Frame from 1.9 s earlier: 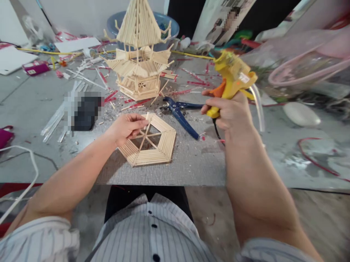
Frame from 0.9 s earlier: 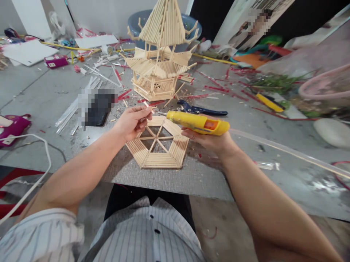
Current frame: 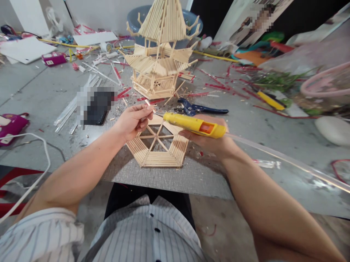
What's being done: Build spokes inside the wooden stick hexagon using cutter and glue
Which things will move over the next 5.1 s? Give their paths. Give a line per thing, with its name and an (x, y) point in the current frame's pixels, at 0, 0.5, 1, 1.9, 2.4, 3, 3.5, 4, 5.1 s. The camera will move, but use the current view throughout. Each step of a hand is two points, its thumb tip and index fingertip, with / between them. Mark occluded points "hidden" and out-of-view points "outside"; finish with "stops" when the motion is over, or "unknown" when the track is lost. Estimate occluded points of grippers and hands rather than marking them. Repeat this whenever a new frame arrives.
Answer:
yellow hot glue gun: (198, 125) (199, 125) (199, 124) (201, 124) (201, 123) (209, 115) stops
short wooden stick piece: (149, 106) (150, 106) (150, 106) (151, 107) (151, 107) (155, 120) hidden hidden hidden
left hand: (153, 108)/(150, 114) (153, 108)/(150, 114) (152, 108)/(150, 114) (153, 109)/(152, 115) (153, 108)/(151, 115) (157, 121)/(152, 127) stops
right hand: (176, 133)/(186, 133) (177, 131)/(186, 131) (178, 131)/(186, 131) (178, 131)/(191, 132) (179, 131)/(192, 132) (190, 125)/(195, 123) (187, 129)/(193, 127) stops

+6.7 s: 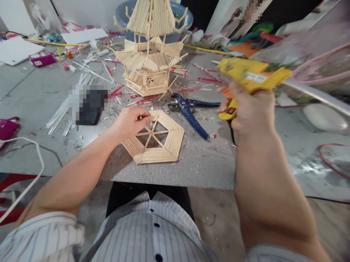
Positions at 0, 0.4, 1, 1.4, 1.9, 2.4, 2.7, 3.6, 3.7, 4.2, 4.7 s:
yellow hot glue gun: (249, 77) (258, 97) (249, 106) (242, 112) stops
short wooden stick piece: hidden hidden hidden (156, 121) (159, 125) (160, 124) (160, 132) (159, 143) stops
left hand: (151, 118)/(147, 124) (151, 121)/(147, 126) (153, 125)/(148, 130) (157, 123)/(152, 129) (162, 130)/(154, 134) (163, 127)/(157, 130) (156, 137)/(154, 138) (155, 144)/(154, 148) stops
right hand: (223, 86)/(229, 87) (247, 98)/(250, 99) unknown

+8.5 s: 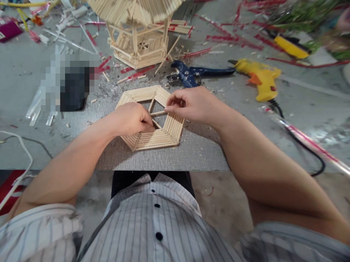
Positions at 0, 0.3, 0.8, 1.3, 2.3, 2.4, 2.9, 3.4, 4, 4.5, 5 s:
flat wooden stick hexagon: (149, 116) (149, 116) (149, 116) (147, 117) (149, 120) (149, 119) (149, 118) (143, 122) stops
blue cutter pliers: (191, 74) (191, 74) (191, 74) (191, 74) (191, 74) (191, 74) (191, 74) (191, 74) (196, 73) (181, 68) (180, 50)
left hand: (153, 129)/(150, 132) (153, 129)/(150, 133) (153, 122)/(150, 125) (132, 98)/(129, 98) (128, 89)/(126, 87) (128, 93)/(126, 92) (133, 106)/(132, 92) (110, 86)/(114, 84) (113, 89)/(115, 87) (113, 91)/(115, 90) (113, 91)/(114, 92)
right hand: (166, 110)/(166, 110) (166, 110)/(167, 109) (166, 108)/(166, 107) (170, 103)/(168, 102) (173, 101)/(176, 107) (172, 100)/(177, 106) (166, 108)/(174, 96) (169, 101)/(174, 104) (198, 88)/(203, 79) (185, 87)/(188, 77) (193, 75)/(194, 70)

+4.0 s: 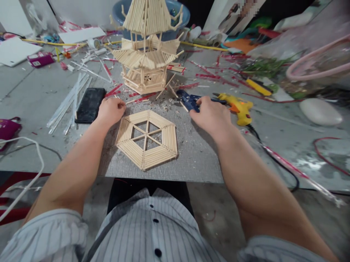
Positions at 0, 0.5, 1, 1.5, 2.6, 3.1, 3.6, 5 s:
blue cutter pliers: (190, 101) (178, 97) (177, 86) (168, 99) stops
long wooden stick: (179, 100) (179, 100) (179, 100) hidden (179, 104) (195, 96) (173, 111) (163, 136)
left hand: (123, 107)/(125, 106) (123, 109)/(124, 108) (123, 109)/(123, 109) (124, 108)/(124, 108) (125, 107)/(125, 107) (124, 104)/(125, 105) (151, 115)/(142, 124) (158, 144)/(154, 147)
right hand: (192, 112)/(196, 105) (182, 110)/(184, 103) (187, 102)/(188, 99) (181, 108)/(180, 108) (192, 107)/(186, 105) (226, 84)/(220, 82) (188, 95)/(188, 96) (162, 140)/(164, 139)

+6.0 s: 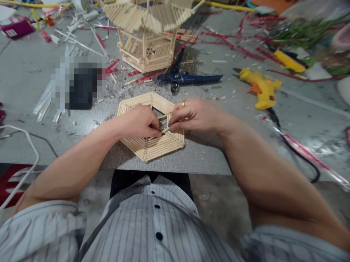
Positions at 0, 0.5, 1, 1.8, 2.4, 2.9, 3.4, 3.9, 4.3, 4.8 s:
blue cutter pliers: (178, 77) (178, 77) (178, 77) (178, 77) (178, 77) (178, 77) (178, 77) (178, 77) (178, 76) (185, 66)
long wooden stick: (171, 127) (170, 131) (170, 131) (171, 131) (171, 130) (171, 128) (173, 116) (176, 98) (171, 78) (168, 42)
left hand: (159, 133)/(154, 138) (159, 136)/(153, 139) (159, 135)/(153, 138) (159, 135)/(153, 138) (159, 135)/(153, 138) (161, 130)/(159, 135) (162, 118)/(158, 123) (154, 104)/(153, 112) (147, 93)/(149, 98) (143, 81)/(146, 90)
right hand: (169, 130)/(169, 131) (167, 133)/(168, 134) (166, 131)/(164, 135) (167, 131)/(164, 134) (166, 131)/(165, 134) (167, 129)/(166, 132) (168, 118)/(166, 121) (194, 83)/(186, 84) (194, 89)/(192, 74) (190, 86)/(190, 80)

